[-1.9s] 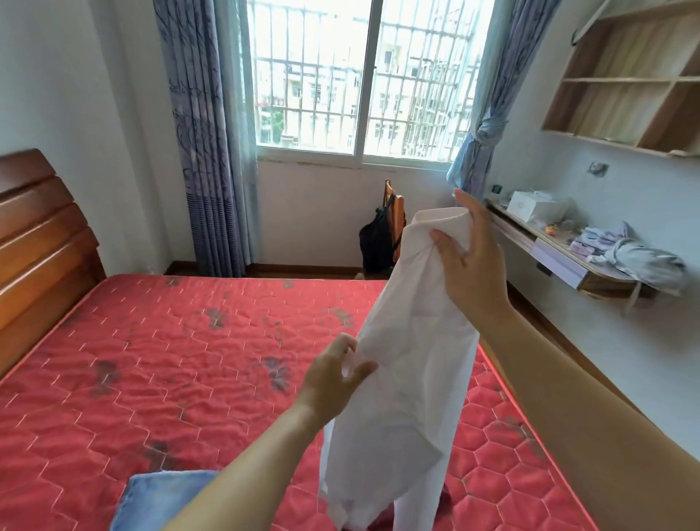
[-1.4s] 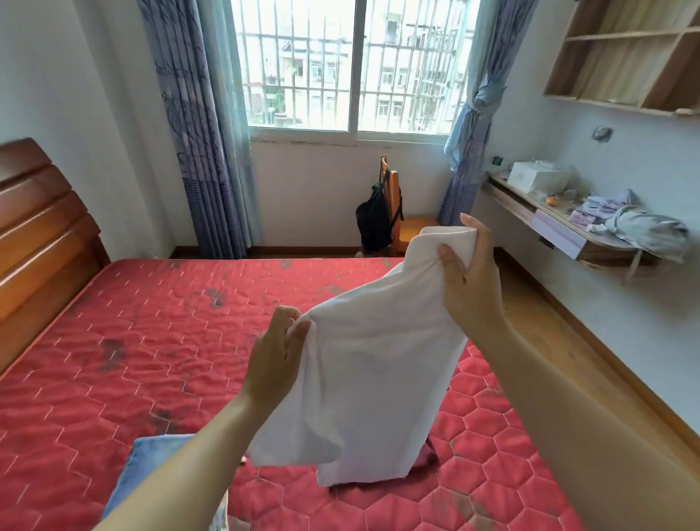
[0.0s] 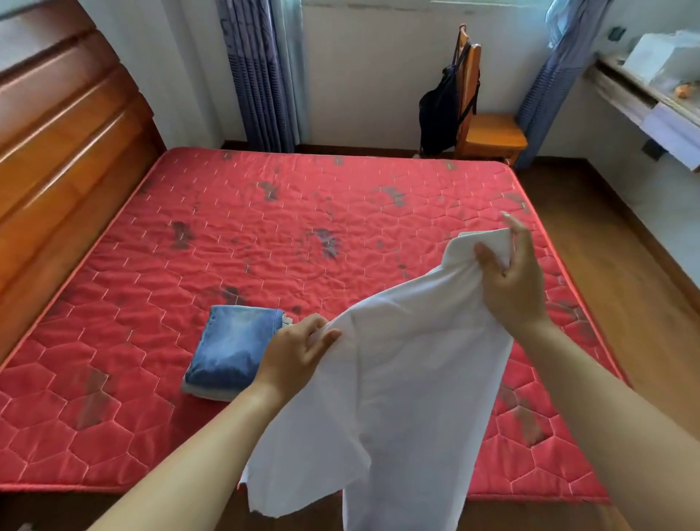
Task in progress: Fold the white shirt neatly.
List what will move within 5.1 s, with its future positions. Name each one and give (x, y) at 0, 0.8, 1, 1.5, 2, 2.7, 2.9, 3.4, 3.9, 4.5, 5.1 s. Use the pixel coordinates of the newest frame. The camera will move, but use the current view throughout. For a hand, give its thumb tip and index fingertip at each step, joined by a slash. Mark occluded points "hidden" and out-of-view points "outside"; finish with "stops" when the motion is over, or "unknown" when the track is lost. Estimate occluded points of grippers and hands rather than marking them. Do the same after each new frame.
white shirt: (410, 389) (366, 335) (366, 335) (366, 335) (367, 335) (371, 338) (369, 334) (361, 323) (364, 347) (366, 341) (383, 360)
left hand: (336, 330)/(323, 344) (318, 325)/(314, 316) (307, 332)/(305, 321) (305, 346)/(294, 330) (308, 337)/(302, 327) (313, 333)/(307, 320) (314, 336)/(312, 335) (305, 321)/(301, 324) (311, 349)/(307, 347) (317, 322)/(309, 329) (372, 371)/(371, 364)
right hand: (480, 241)/(502, 214) (363, 328)/(369, 314) (357, 342)/(362, 329) (360, 356)/(368, 343) (354, 351)/(364, 338) (365, 354)/(373, 340) (359, 356)/(368, 335) (359, 350)/(367, 334) (366, 372)/(376, 357) (373, 376)/(384, 359) (394, 376)/(406, 367)

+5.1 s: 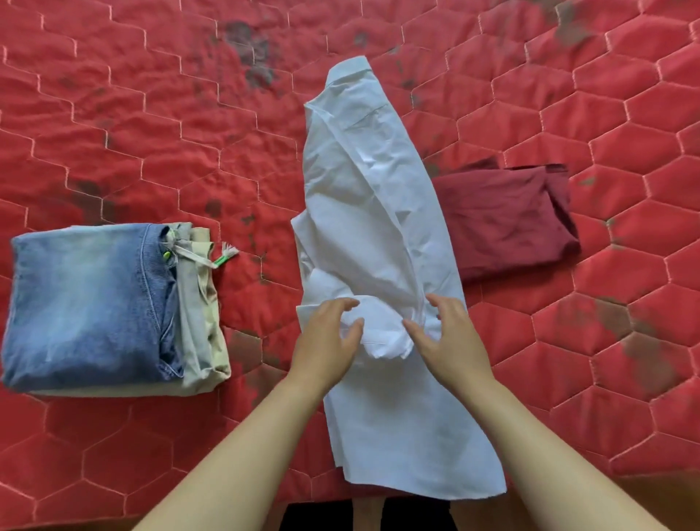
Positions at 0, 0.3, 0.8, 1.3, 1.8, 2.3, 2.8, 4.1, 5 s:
white shirt: (383, 279) (384, 281) (381, 277) (383, 284) (383, 281) (383, 281) (385, 297) (385, 290) (380, 238)
left hand: (359, 318)/(358, 301) (330, 300)/(328, 288) (352, 322)/(346, 301) (346, 313)/(338, 297) (399, 328)/(374, 287) (396, 346)/(378, 315) (389, 403)/(364, 370) (366, 288)/(346, 267) (288, 211)/(292, 211)
right hand: (404, 322)/(425, 295) (434, 322)/(430, 291) (442, 334)/(449, 322) (455, 350)/(464, 331) (437, 336)/(445, 311) (442, 355)/(468, 314) (433, 409)/(464, 366) (426, 294)/(440, 262) (347, 116)/(353, 113)

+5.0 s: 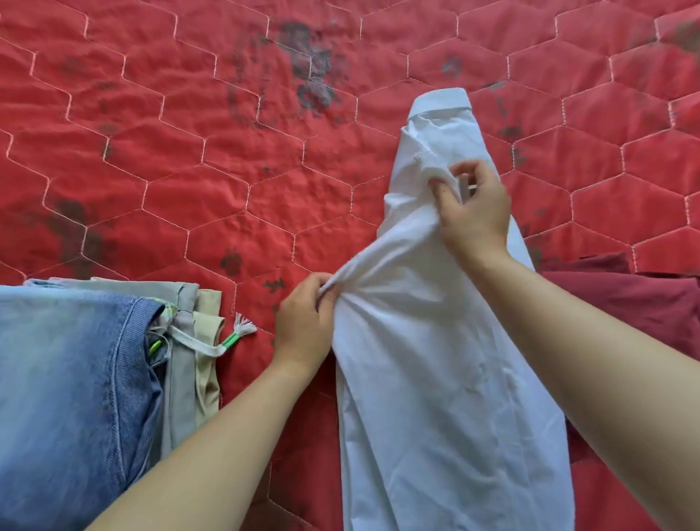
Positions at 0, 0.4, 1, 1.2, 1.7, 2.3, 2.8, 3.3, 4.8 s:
white shirt: (443, 328) (422, 319) (399, 280) (401, 287) (395, 312) (404, 331) (413, 340) (392, 216) (362, 236)
left hand: (334, 287)/(339, 289) (352, 235)/(337, 214) (376, 140)/(360, 88) (384, 261)/(375, 217) (377, 425)/(349, 381) (369, 490)/(326, 442) (353, 458)/(336, 418) (323, 214)/(307, 186) (320, 133)/(294, 85)
right hand: (439, 176)/(447, 174) (442, 197)/(474, 181) (447, 186)/(465, 151) (423, 292)/(438, 265) (433, 433)/(450, 402) (469, 511)/(520, 460) (507, 507)/(525, 461) (481, 155)/(497, 147) (408, 116)/(437, 65)

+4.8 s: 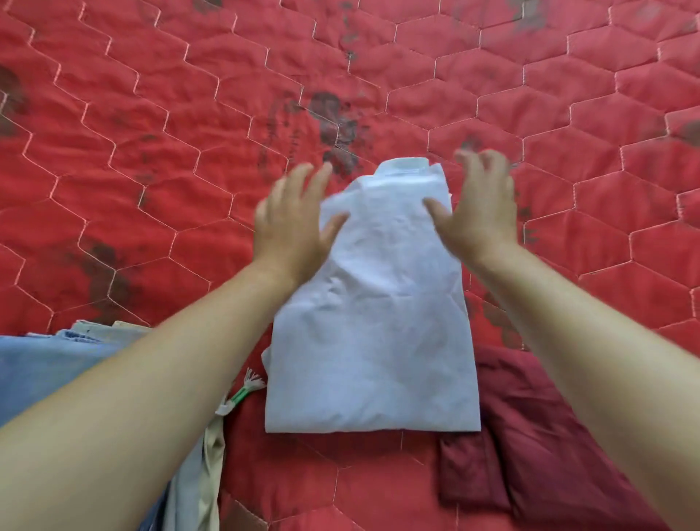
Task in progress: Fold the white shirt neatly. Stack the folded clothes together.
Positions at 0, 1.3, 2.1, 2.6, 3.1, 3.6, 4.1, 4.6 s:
white shirt: (374, 307) (369, 335) (368, 329) (382, 347) (566, 432) (538, 419) (554, 424) (554, 424)
left hand: (342, 211)/(322, 166) (289, 476)/(306, 452) (325, 318)/(273, 289) (348, 329)/(314, 302) (568, 443)/(535, 377) (553, 426)/(545, 375) (550, 480)/(507, 398) outside/(106, 446)
right hand: (426, 199)/(456, 155) (432, 459)/(422, 444) (403, 302)/(435, 263) (426, 319)/(455, 275) (678, 429)/outside (603, 436)/(610, 383) (594, 476)/(612, 411) outside/(241, 460)

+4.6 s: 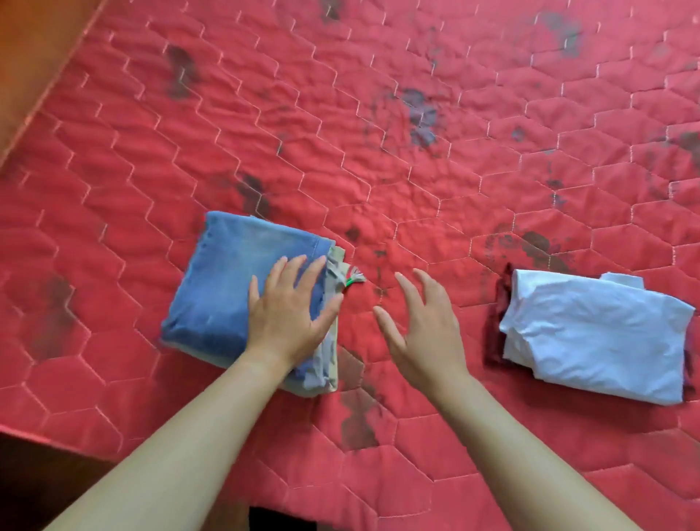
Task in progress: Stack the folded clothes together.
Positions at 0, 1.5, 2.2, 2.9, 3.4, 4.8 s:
stack of folded jeans and trousers: (249, 298) (281, 306) (268, 302) outside outside hidden
left hand: (338, 295)/(320, 258) (241, 277)/(207, 239) (235, 280)/(213, 239) outside outside (565, 525)/(558, 418)
right hand: (376, 307)/(396, 272) (285, 297)/(304, 259) (285, 291)/(293, 254) outside outside outside/(672, 485)

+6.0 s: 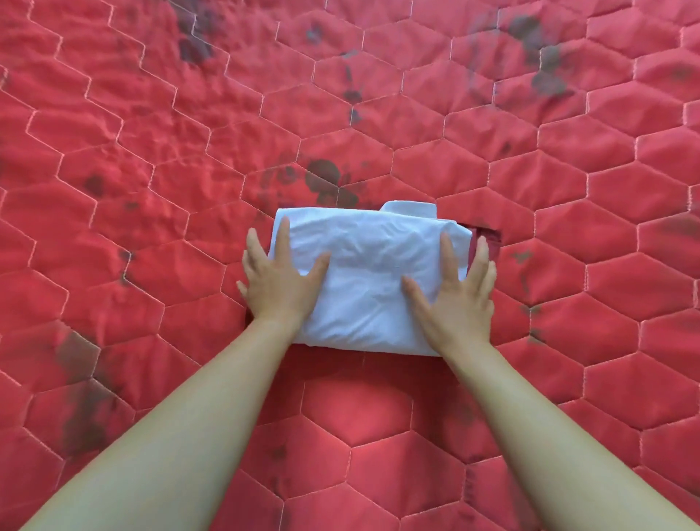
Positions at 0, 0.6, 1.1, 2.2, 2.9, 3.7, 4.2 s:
white shirt: (370, 279) (376, 285) (360, 315) hidden outside outside outside
folded maroon garment: (485, 243) (473, 271) hidden hidden hidden outside outside
left hand: (328, 252)/(283, 218) (353, 258)/(321, 221) (327, 290)/(303, 261) unknown
right hand: (405, 275)/(449, 230) (394, 272)/(442, 228) (380, 305)/(415, 250) unknown

